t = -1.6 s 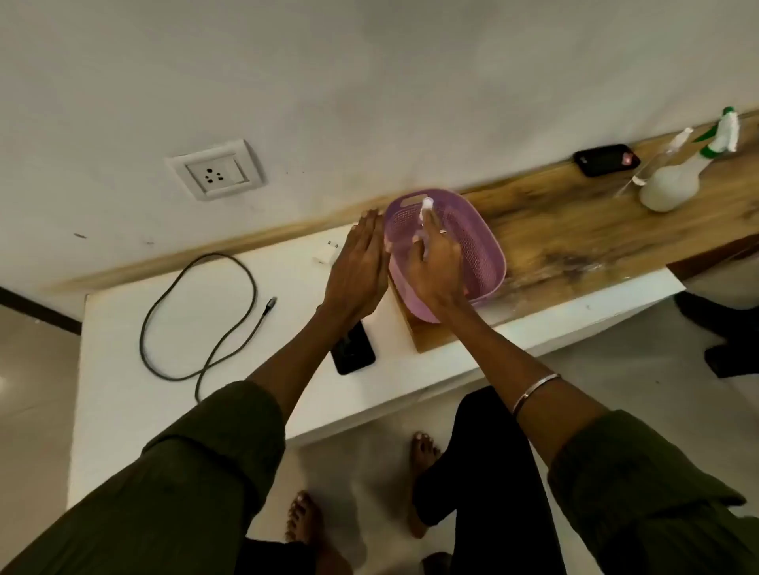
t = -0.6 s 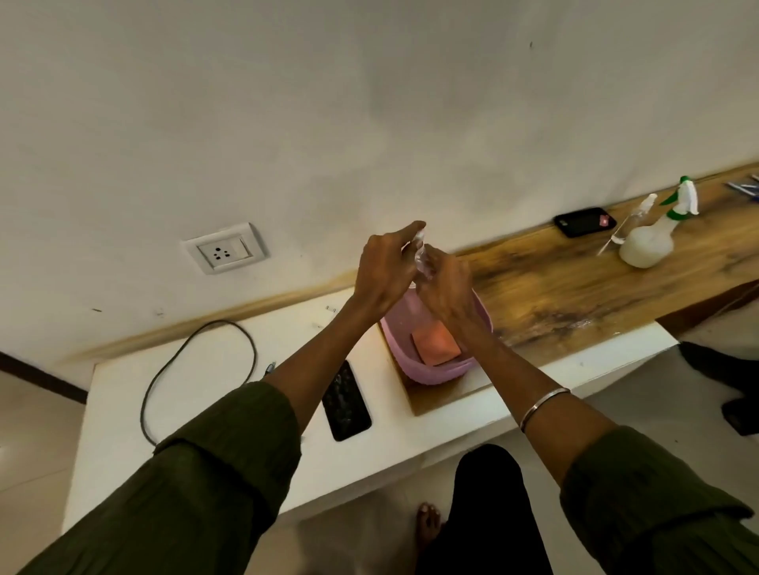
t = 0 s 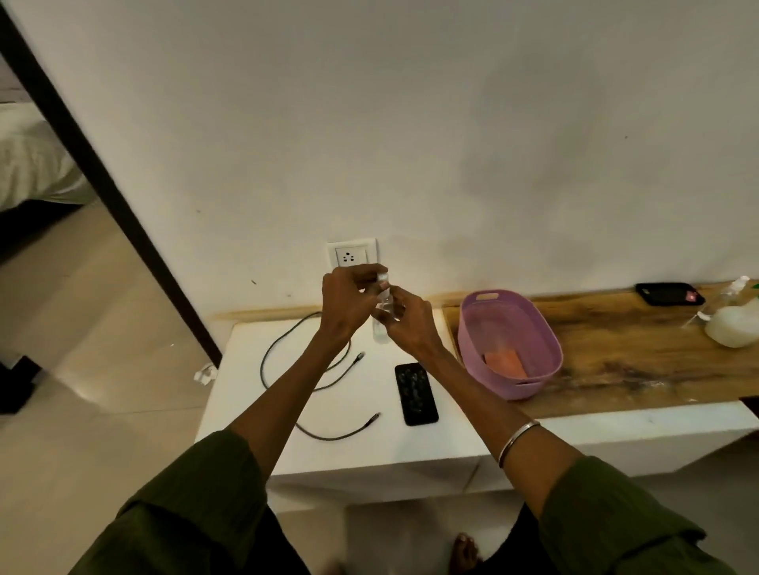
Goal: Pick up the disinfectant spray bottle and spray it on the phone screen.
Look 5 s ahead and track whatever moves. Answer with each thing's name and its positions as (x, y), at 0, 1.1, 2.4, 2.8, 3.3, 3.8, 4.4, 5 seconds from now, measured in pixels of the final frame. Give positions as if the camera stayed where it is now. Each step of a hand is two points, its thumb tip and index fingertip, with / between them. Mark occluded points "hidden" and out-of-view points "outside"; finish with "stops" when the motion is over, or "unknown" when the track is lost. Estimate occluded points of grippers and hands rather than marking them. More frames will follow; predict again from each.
small clear spray bottle: (382, 309) (378, 329) (423, 379) (438, 376) (445, 384) (443, 384) hidden hidden
small clear bottle cap: (383, 279) (377, 288) (353, 395) hidden hidden hidden hidden hidden
left hand: (383, 282)/(387, 274) (375, 293)/(383, 288) (362, 401)/(360, 395) (376, 392)/(351, 370) (415, 430)/(403, 361) (414, 427)/(397, 353) stops
right hand: (373, 311)/(377, 297) (369, 319)/(375, 301) (417, 369)/(427, 348) (433, 359)/(446, 334) (433, 384)/(439, 359) (433, 382)/(438, 358) (448, 396)/(454, 366) (459, 406)/(467, 377)

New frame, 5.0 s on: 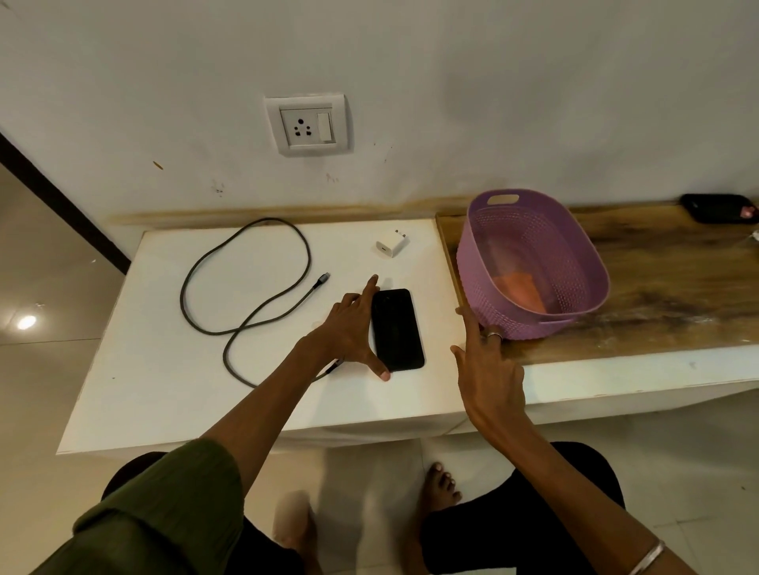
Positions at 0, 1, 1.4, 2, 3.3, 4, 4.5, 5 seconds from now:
small clear spray bottle: hidden (406, 322) (374, 311) (369, 299) (368, 290) (381, 290) (380, 297) (380, 297)
small clear bottle cap: hidden (341, 279) (349, 270) (361, 267) (367, 227) (372, 226) (371, 232) (372, 235)
left hand: (392, 378)/(376, 278) (349, 274)/(349, 267) (348, 262)/(348, 254) (364, 261)/(366, 256) (360, 225)/(371, 219) (369, 219)/(371, 206) (363, 226)/(378, 220) (367, 227)/(380, 225)
right hand: (456, 348)/(471, 309) (393, 326)/(411, 286) (352, 323)/(374, 288) (351, 295)/(357, 291) (361, 246)/(348, 248) (365, 243)/(360, 240) (363, 250)/(356, 253) (362, 254)/(354, 253)

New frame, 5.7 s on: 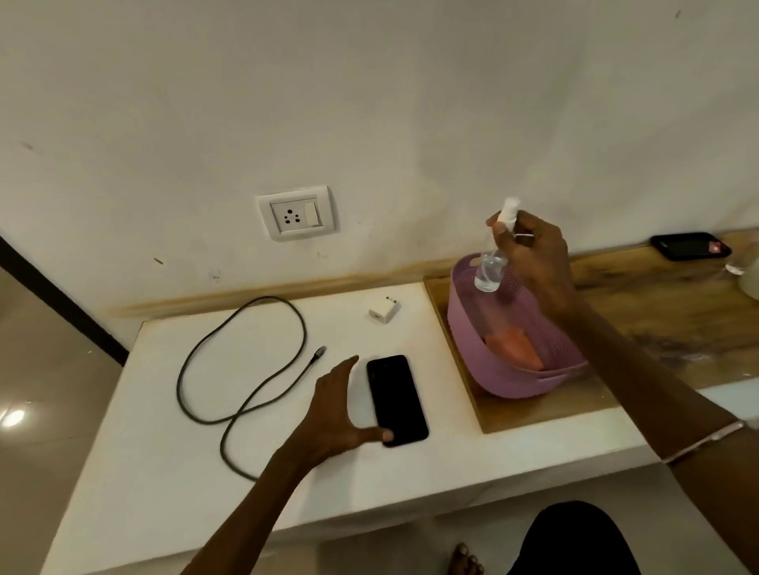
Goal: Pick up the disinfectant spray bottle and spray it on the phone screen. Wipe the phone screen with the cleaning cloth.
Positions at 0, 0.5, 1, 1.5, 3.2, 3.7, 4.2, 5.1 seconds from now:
small clear spray bottle: (497, 249) (490, 287) stops
small clear bottle cap: (511, 205) (500, 256) stops
orange cleaning cloth: (514, 347) (514, 347) (514, 347) (511, 309) (401, 368) (381, 399) (387, 397) (391, 419)
left hand: (393, 437)/(358, 359) (392, 452)/(366, 351) (395, 450)/(370, 350) (397, 448)/(366, 344) (396, 449)/(371, 353) stops
right hand: (496, 227)/(492, 224) (489, 271)/(492, 270) (496, 295)/(508, 290) (514, 308)/(527, 310) (402, 400)/(399, 355) (403, 423)/(364, 392) (387, 438)/(373, 385) (422, 448)/(376, 412)

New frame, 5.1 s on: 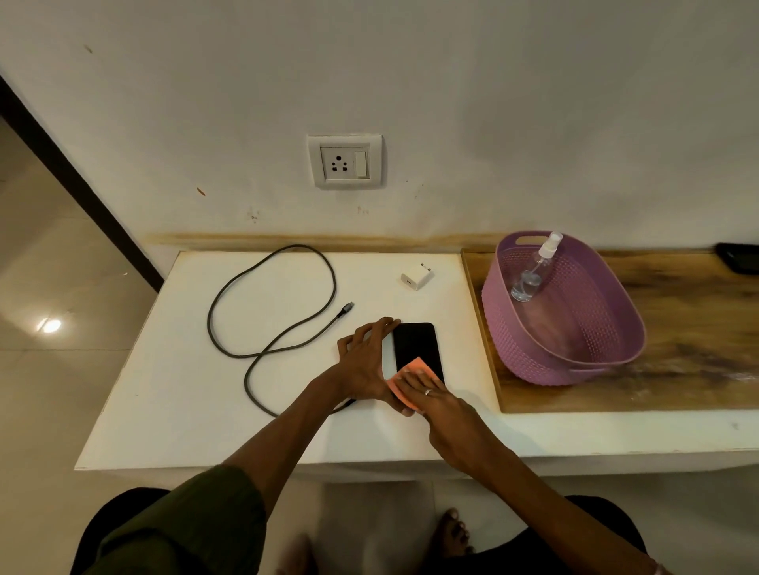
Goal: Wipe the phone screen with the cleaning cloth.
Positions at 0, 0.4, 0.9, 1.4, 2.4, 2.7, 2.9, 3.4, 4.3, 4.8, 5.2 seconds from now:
orange cleaning cloth: (412, 383) (436, 376) (417, 396) (426, 399) (430, 331) (411, 328) (406, 330) (408, 370) (436, 392) (425, 328) (405, 337)
right hand: (437, 416)/(398, 374) (441, 410)/(435, 359) (430, 441)/(403, 381) (429, 438)/(419, 384) (437, 359)/(420, 320) (401, 352)/(404, 317) (391, 355)/(402, 324) (407, 407)/(396, 369) (437, 425)/(439, 379) (420, 351)/(426, 318) (398, 375)/(399, 333)

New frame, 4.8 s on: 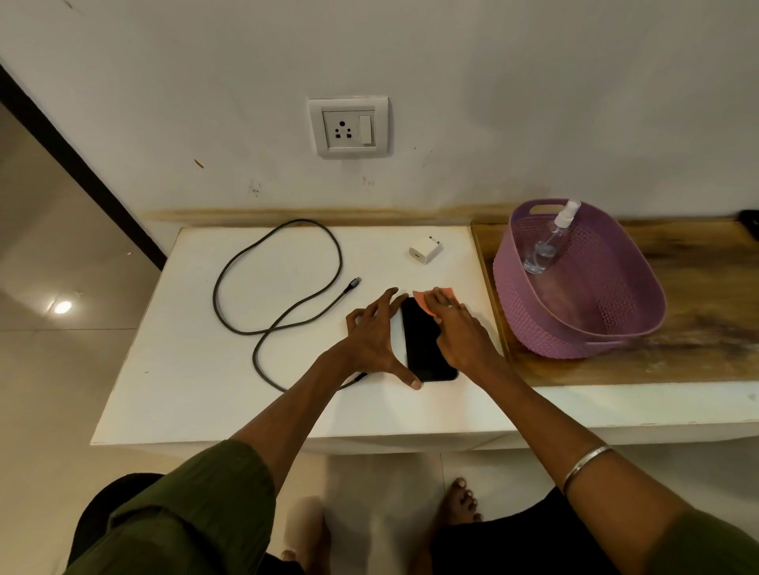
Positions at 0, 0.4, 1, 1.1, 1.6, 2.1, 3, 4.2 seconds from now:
orange cleaning cloth: (434, 302) (414, 312) (416, 321) (415, 322) (414, 334) (427, 336) (438, 353) (450, 364)
right hand: (429, 326)/(435, 292) (407, 350)/(407, 308) (418, 361)/(397, 317) (419, 355)/(412, 310) (422, 365)/(399, 324) (428, 369)/(422, 324) (451, 381)/(434, 338) (457, 397)/(461, 354)

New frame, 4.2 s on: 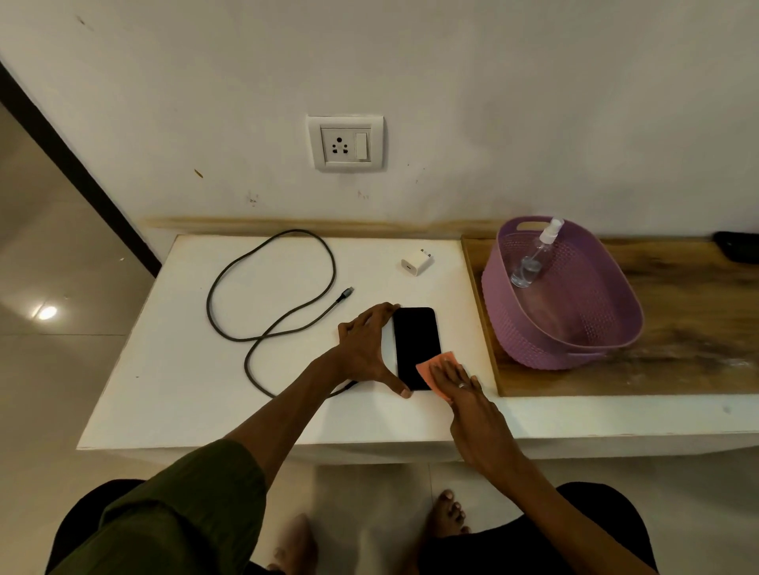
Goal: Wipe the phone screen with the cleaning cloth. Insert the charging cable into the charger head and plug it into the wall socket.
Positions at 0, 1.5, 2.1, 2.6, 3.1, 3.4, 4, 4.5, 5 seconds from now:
orange cleaning cloth: (439, 373) (414, 373) (431, 376) (421, 312) (415, 309) (505, 238) (529, 284) (543, 312) (543, 312)
left hand: (411, 392)/(394, 305) (406, 392)/(394, 303) (411, 391)/(395, 304) (409, 390)/(393, 305) (412, 391)/(394, 305) (409, 392)/(397, 301) (408, 391)/(395, 300) (360, 307)/(363, 297) (327, 302)/(333, 299)
right hand: (445, 406)/(450, 364) (409, 395)/(405, 368) (440, 405)/(436, 358) (415, 337)/(424, 301) (438, 320)/(416, 293) (530, 247)/(518, 219) (528, 308)/(531, 312) (532, 241)/(516, 229) (431, 279)/(405, 256)

